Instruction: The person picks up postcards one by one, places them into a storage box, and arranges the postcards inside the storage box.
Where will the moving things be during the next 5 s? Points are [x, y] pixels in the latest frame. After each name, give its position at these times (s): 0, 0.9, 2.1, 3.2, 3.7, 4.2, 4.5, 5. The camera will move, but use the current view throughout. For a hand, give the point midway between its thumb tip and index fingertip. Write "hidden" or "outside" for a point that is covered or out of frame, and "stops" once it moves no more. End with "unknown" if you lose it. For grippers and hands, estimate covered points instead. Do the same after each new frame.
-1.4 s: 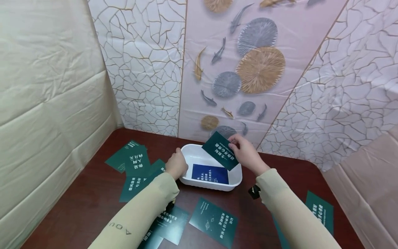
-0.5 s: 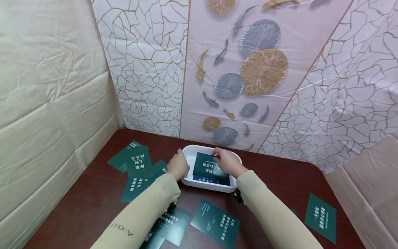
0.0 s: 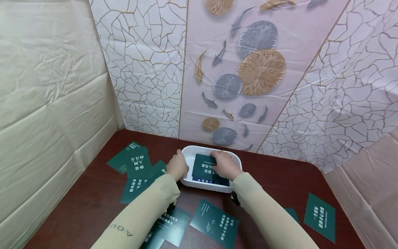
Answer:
right hand: [214, 160] [214, 166] [213, 171] unknown

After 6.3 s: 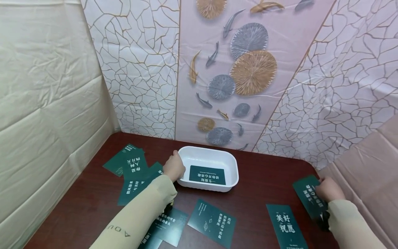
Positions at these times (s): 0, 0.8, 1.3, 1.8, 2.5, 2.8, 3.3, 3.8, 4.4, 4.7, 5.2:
green postcard with two lines of white text: [312, 197] [276, 166] [251, 151] [221, 152] [212, 162] [211, 163] [208, 168] [206, 172] [207, 174] stops
right hand: [321, 185] [283, 155] [259, 141] [231, 143] [217, 153] [214, 156] [209, 159] [206, 164] [208, 169] stops

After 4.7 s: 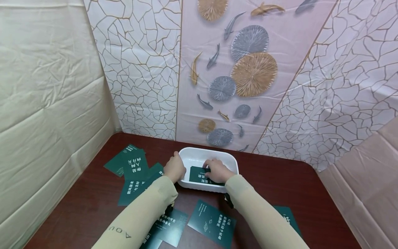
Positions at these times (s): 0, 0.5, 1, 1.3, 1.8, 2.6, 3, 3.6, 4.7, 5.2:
green postcard with four large characters: [288, 219] [288, 219] [288, 219] [288, 219] [288, 219] [278, 226] [280, 226] [280, 227] [281, 224] [279, 222]
right hand: [208, 171] [208, 171] [220, 158] [238, 160] [269, 191] [286, 214] [287, 215] [284, 218] [286, 209] [282, 208]

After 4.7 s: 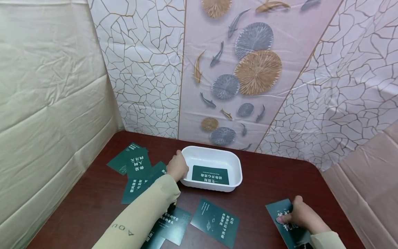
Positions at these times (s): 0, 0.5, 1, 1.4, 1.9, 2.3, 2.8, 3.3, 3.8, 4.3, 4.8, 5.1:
green postcard with four large characters: [289, 224] [287, 222] [286, 219] [283, 210] [274, 190] [263, 177] [248, 161] [229, 156] [218, 162] [216, 166] [220, 169] [220, 169]
right hand: [289, 209] [286, 207] [288, 199] [285, 190] [279, 172] [272, 161] [262, 150] [243, 145] [224, 150] [216, 155] [213, 157] [211, 161]

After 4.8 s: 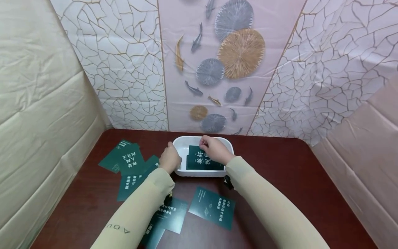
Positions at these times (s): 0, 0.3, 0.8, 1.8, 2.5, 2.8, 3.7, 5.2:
right hand: [204, 147] [202, 150] [200, 154] [200, 158] [199, 158] [199, 159] [202, 155] [214, 187]

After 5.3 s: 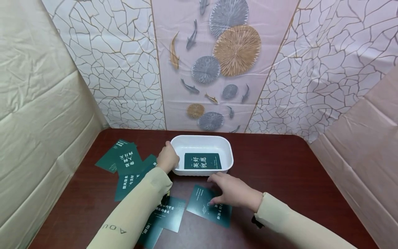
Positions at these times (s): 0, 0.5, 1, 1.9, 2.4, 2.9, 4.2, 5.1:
green postcard with planet drawing: [209, 205] [209, 206] [209, 206] [209, 206] [209, 205] [210, 203] [213, 183] [207, 143]
right hand: [212, 191] [214, 198] [215, 201] [217, 202] [217, 201] [218, 196] [224, 170] [220, 139]

